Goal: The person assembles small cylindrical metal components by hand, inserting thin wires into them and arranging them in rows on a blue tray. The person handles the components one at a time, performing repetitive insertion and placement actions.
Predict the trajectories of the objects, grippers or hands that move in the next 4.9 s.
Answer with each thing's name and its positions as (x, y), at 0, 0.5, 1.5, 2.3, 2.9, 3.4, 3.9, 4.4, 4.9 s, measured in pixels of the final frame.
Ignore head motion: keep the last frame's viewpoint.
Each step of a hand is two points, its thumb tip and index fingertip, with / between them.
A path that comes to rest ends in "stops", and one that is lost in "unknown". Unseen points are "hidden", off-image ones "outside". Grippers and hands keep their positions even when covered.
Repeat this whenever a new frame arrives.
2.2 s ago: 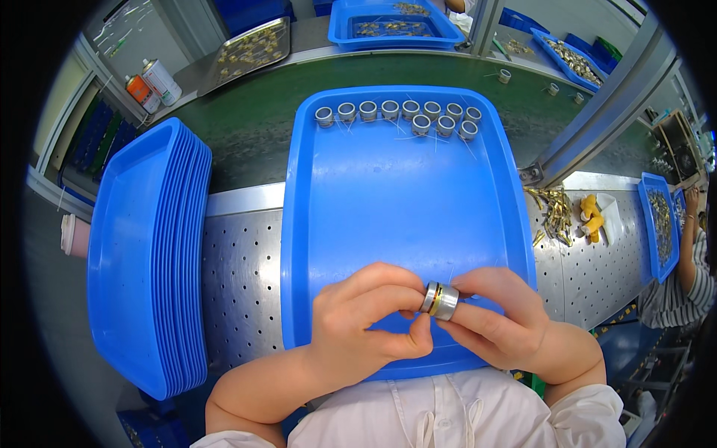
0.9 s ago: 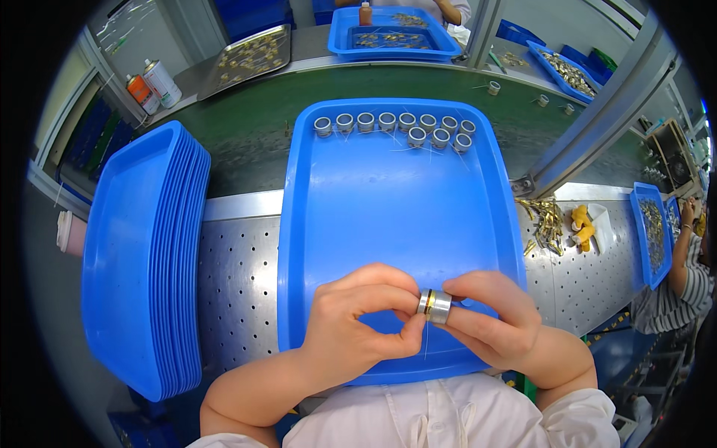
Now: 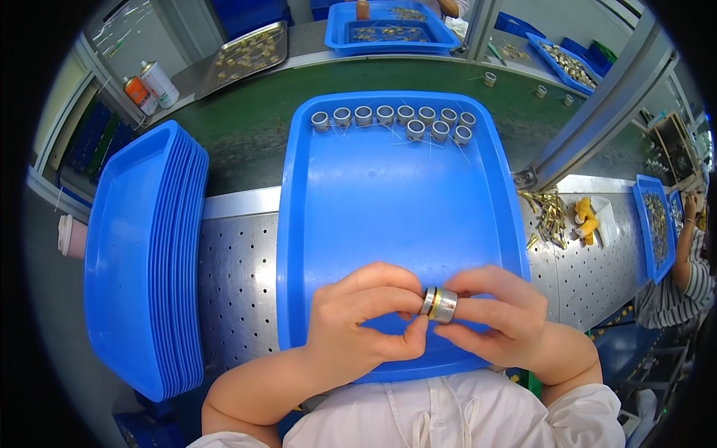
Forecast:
silver metal sleeve: (445, 306) (441, 308) (443, 305) (439, 306) (448, 305) (449, 312) (450, 327) stops
metal ring with brass band and wire: (430, 302) (427, 304) (428, 301) (424, 301) (433, 300) (433, 310) (434, 326) stops
left hand: (416, 320)/(419, 305) (416, 316)/(415, 306) (413, 319)/(417, 305) (410, 321)/(415, 305) (422, 319)/(424, 290) (426, 338)/(433, 287) (428, 358)/(433, 313) (427, 358)/(435, 309) (430, 348)/(437, 303)
right hand: (439, 326)/(444, 304) (437, 324)/(443, 309) (435, 326)/(442, 305) (447, 326)/(443, 307) (450, 318)/(456, 308) (448, 325)/(448, 297) (449, 337)/(445, 313) (449, 337)/(449, 311) (446, 342)/(451, 306)

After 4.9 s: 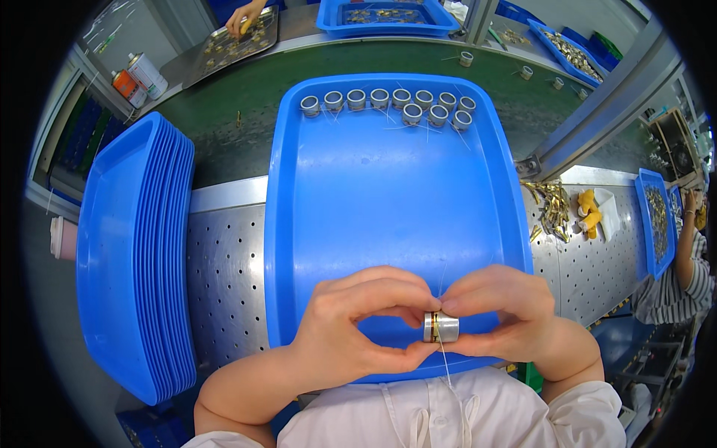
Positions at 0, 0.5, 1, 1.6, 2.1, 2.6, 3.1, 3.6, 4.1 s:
silver metal sleeve: (448, 327) (452, 335) (450, 324) (451, 319) (535, 223) (598, 286) hidden hidden hidden
metal ring with brass band and wire: (430, 327) (433, 335) (431, 324) (431, 319) (413, 307) (408, 302) (412, 300) hidden hidden
metal cylinder with wire: (466, 58) (466, 58) (466, 58) (466, 58) (466, 58) (466, 58) (466, 58) (466, 58) (450, 59)
left hand: (426, 350)/(434, 304) (427, 352)/(434, 318) (425, 347)/(433, 301) (422, 346)/(430, 299) (410, 329)/(416, 290) (394, 315)/(416, 295) (408, 318)/(419, 298) (417, 382)/(434, 356) (406, 379)/(408, 374)
right hand: (443, 344)/(450, 308) (443, 348)/(453, 320) (445, 337)/(452, 308) (445, 336)/(454, 302) (539, 249)/(537, 201) (608, 285)/(598, 274) (532, 331)/(537, 327) (576, 234)/(582, 218) (447, 63)/(449, 59)

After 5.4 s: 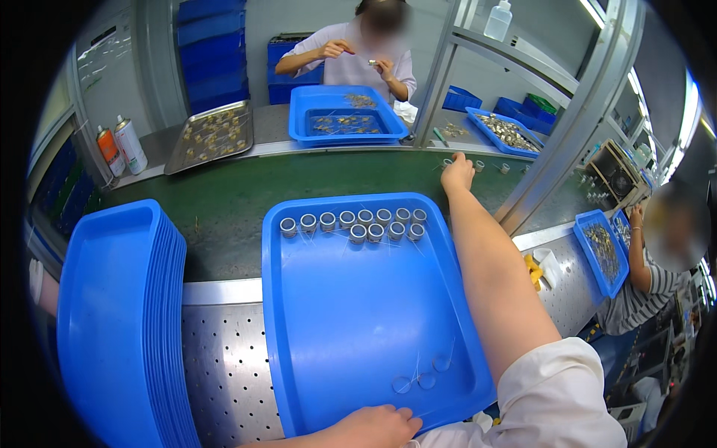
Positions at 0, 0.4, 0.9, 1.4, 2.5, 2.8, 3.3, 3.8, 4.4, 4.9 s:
metal cylinder with wire: (448, 165) (420, 136) (337, 236) stops
metal cylinder with wire: (479, 166) (479, 166) (479, 166) (479, 166) (552, 208) (362, 272) (318, 246) stops
metal cylinder with wire: (505, 168) (505, 168) (505, 168) (505, 168) (505, 168) (505, 168) (505, 168) (505, 168) (510, 169) (523, 259)
left hand: (401, 441)/(406, 431) (408, 444)/(410, 435) (408, 436)/(405, 429) outside/(405, 430) outside/(403, 435) outside/(382, 441) outside/(384, 443) (399, 446)/(403, 426) (412, 445)/(421, 427) outside/(402, 428)
right hand: (451, 165)/(453, 160) (421, 136)/(421, 136) (344, 242)/(341, 236) (566, 280)/(554, 276) (554, 214)/(552, 216) (385, 270)/(380, 263) (342, 242)/(336, 237) (539, 236)/(532, 233) (488, 169)/(485, 171) (526, 265)/(522, 260)

